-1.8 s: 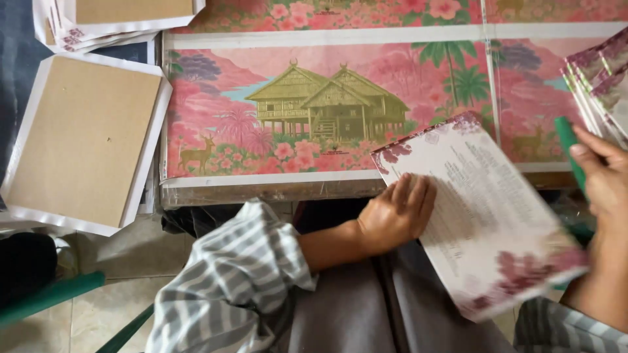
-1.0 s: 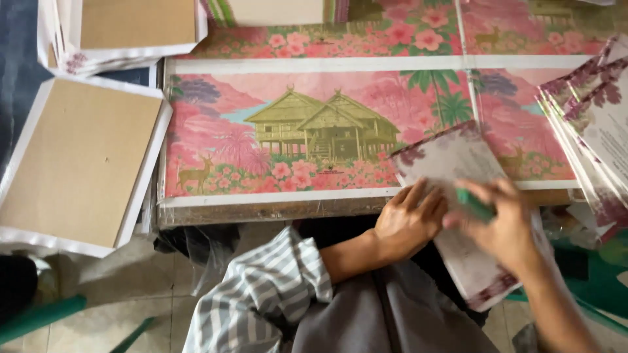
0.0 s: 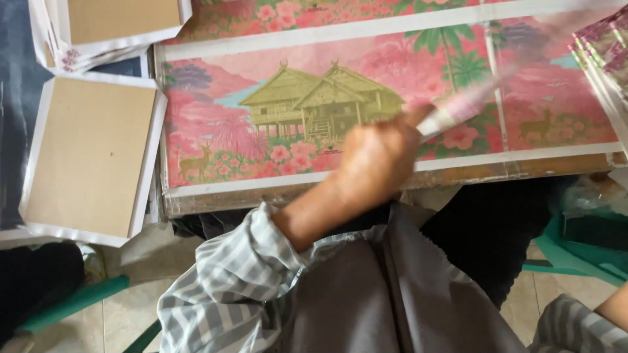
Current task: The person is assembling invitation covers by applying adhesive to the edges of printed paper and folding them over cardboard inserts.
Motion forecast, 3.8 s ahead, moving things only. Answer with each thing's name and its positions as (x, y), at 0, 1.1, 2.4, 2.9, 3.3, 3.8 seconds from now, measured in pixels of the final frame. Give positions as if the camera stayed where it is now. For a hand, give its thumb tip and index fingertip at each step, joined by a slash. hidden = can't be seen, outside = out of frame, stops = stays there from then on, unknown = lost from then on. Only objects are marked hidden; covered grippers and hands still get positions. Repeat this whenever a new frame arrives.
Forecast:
floral invitation cover with cardboard insert: (471, 100) (436, 125) (429, 122) (423, 119) (428, 117) (430, 117)
green marker-shaped tool: hidden (546, 107) (465, 91) (462, 64) (455, 131) (480, 175)
left hand: (410, 139)/(414, 132) (360, 134)/(401, 95) (411, 213)/(421, 208) (408, 212)/(421, 203) (414, 215)/(420, 206) (413, 213)/(421, 204)
right hand: (614, 150)/(611, 140) (548, 107)/(547, 85) (428, 87)/(434, 78) (425, 63)/(431, 52) (427, 121)/(428, 118) (453, 152)/(457, 148)

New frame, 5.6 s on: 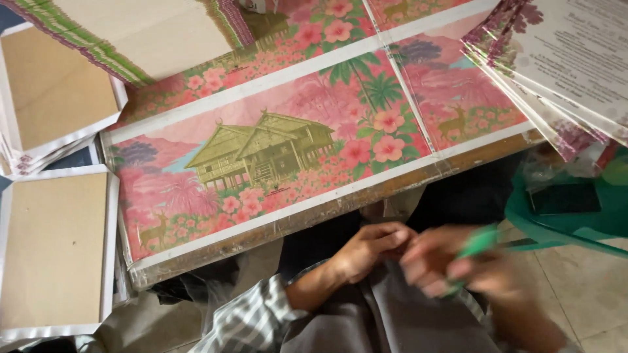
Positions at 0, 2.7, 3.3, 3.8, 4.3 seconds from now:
floral invitation cover with cardboard insert: (53, 250) (356, 134) (343, 151) (341, 155) (337, 160)
green marker-shaped tool: (471, 255) (476, 74) (376, 68) (324, 104) (315, 107)
left hand: (404, 234)/(416, 240) (360, 94)/(352, 79) (342, 105)/(339, 92) (325, 131)/(295, 112) (298, 146)/(293, 122)
right hand: (455, 271)/(408, 258) (475, 89)/(482, 99) (390, 77)/(380, 56) (339, 116)/(323, 98) (331, 114)/(317, 100)

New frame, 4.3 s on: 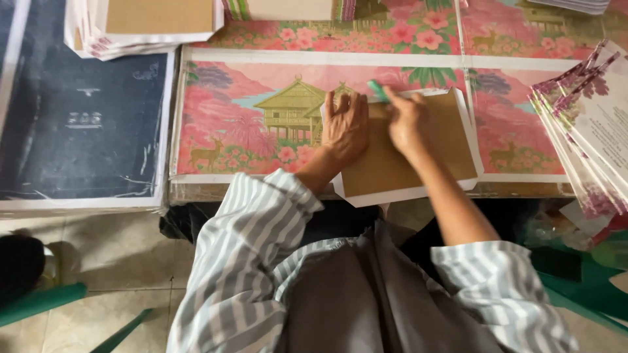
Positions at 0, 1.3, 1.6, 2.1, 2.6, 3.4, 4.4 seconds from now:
floral invitation cover with cardboard insert: (400, 145) (495, 134) (417, 113) (410, 102) (407, 103) (418, 107) (447, 182)
green marker-shaped tool: (383, 96) (540, 132) (534, 133) (466, 120) (491, 122) (494, 126) (376, 123)
left hand: (358, 124)/(361, 101) (492, 107)/(491, 111) (446, 180)/(426, 124) (407, 160)/(408, 106) (378, 173)/(391, 130) (397, 105)/(389, 113) (406, 192)/(417, 177)
right hand: (394, 107)/(387, 90) (552, 137)/(549, 121) (537, 139)/(544, 128) (480, 132)/(471, 113) (502, 137)/(500, 114) (502, 138)/(503, 117) (389, 129)/(374, 119)

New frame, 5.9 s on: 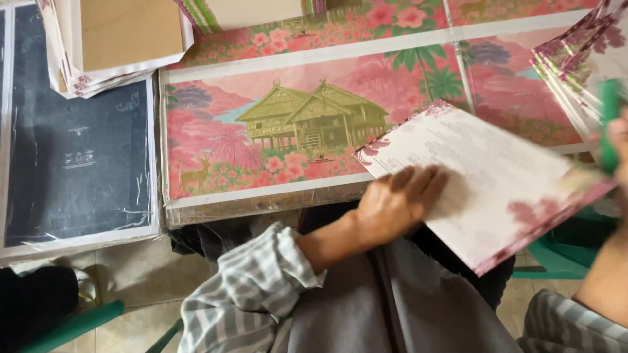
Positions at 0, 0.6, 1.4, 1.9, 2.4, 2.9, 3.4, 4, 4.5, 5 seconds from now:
floral invitation cover with cardboard insert: (481, 184) (442, 183) outside (613, 81) (595, 74) (577, 67) stops
floral invitation cover with cardboard insert: (130, 31) (130, 31) (130, 31) (130, 31) (130, 31) outside (128, 76) (111, 148) (267, 134) (408, 166)
stack of floral invitation sheets: (106, 80) (106, 80) (106, 80) (106, 80) (106, 80) (74, 39) (75, 94) (55, 147) (105, 143) (105, 143)
green marker-shaped tool: (609, 126) (424, 91) outside (566, 164) (510, 143) (503, 143) (505, 145) (506, 141) (514, 162) (502, 198)
left hand: (428, 185)/(444, 170) (418, 205)/(435, 193) (374, 178)/(379, 151) (186, 115)/(183, 111) (139, 74)/(144, 82) (128, 65)/(134, 72) (118, 159)/(114, 165) (195, 167)/(157, 152) (300, 158)/(298, 162) (418, 152)/(423, 96)
right hand: (616, 125)/(614, 109) (432, 95)/(421, 79) outside unknown

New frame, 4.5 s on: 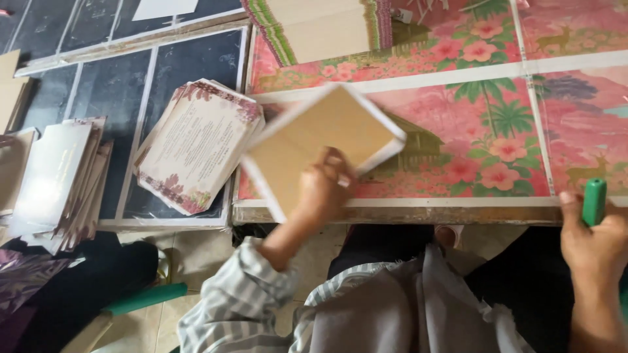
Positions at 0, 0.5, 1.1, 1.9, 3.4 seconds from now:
floral invitation cover with cardboard insert: (322, 149) (457, 192) (451, 169) (444, 179) (452, 113)
green marker-shaped tool: (594, 204) (570, 242) (624, 123) (490, 115) (615, 122)
left hand: (349, 174)/(347, 177) (471, 180)/(480, 125) (451, 133)/(457, 113) (427, 151)/(410, 117) (435, 67)/(441, 56)
right hand: (566, 194)/(577, 198) (527, 238)/(532, 229) (627, 137)/(627, 121) (500, 130)/(495, 108) (617, 155)/(625, 115)

